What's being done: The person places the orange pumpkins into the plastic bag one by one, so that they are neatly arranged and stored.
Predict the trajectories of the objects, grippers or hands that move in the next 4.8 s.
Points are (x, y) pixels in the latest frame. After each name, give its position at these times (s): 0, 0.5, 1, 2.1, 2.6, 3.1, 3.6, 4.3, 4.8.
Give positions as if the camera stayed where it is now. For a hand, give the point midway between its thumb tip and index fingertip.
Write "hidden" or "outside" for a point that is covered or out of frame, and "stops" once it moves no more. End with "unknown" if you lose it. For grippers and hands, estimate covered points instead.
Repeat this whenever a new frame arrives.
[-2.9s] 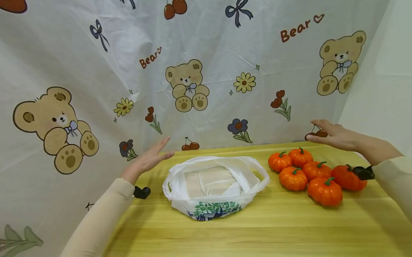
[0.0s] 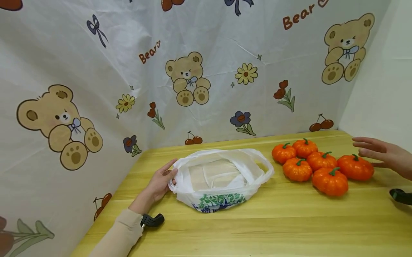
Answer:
small orange pumpkin: (355, 168) (355, 168) (355, 168) (346, 150) (322, 143) (299, 143) (281, 143) (255, 145) (234, 149)
right hand: (359, 143) (356, 155) (356, 163) (349, 146) (327, 140) (305, 139) (285, 140) (258, 141) (237, 146)

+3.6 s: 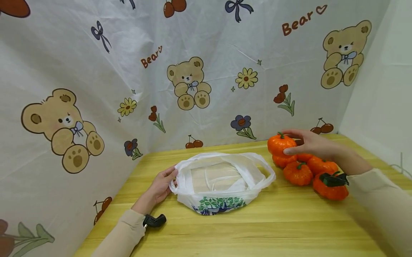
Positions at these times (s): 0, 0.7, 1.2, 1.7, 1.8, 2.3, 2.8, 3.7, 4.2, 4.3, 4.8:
small orange pumpkin: (281, 146) (256, 148) (236, 152) (228, 151) (226, 152) (214, 156) (204, 162) (198, 170) stops
right hand: (286, 143) (259, 145) (238, 149) (229, 150) (228, 150) (216, 154) (205, 161) (199, 169) stops

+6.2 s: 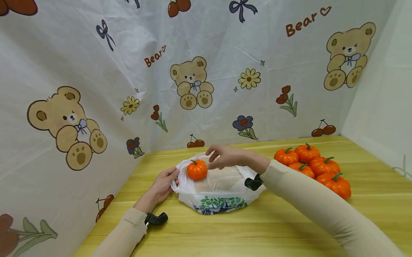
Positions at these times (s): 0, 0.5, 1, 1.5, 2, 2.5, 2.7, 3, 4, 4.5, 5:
small orange pumpkin: (335, 186) (335, 186) (335, 186) (335, 186) (335, 186) (335, 186) (335, 186) (335, 186) (335, 186) (335, 186) (335, 196)
right hand: (209, 163) (221, 170) (234, 175) (247, 175) (263, 173) (283, 171) (291, 169) (304, 163) (333, 168) (335, 174) (338, 184)

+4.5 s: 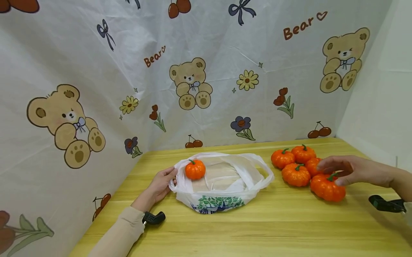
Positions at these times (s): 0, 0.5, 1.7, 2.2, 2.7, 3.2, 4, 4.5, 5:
small orange pumpkin: (328, 188) (329, 191) (323, 174) (302, 166) (286, 162) (273, 159) (246, 158) (234, 157) (223, 161)
right hand: (331, 174) (333, 184) (322, 170) (303, 161) (288, 159) (274, 158) (246, 156) (234, 157) (223, 161)

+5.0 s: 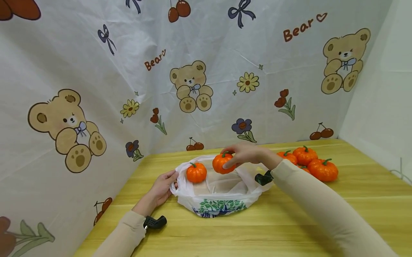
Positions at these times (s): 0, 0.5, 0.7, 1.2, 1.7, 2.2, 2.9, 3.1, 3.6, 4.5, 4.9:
small orange pumpkin: (224, 163) (217, 166) (217, 166) (216, 171) stops
right hand: (224, 163) (217, 166) (217, 166) (216, 170) (216, 168) (216, 167) (217, 166) (217, 166) (220, 161) (230, 158) (244, 159)

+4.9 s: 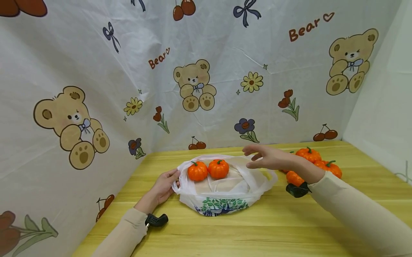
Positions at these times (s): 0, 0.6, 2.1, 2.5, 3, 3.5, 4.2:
right hand: (247, 160) (270, 157) (322, 152) (326, 158) (326, 166) (329, 169) (332, 168)

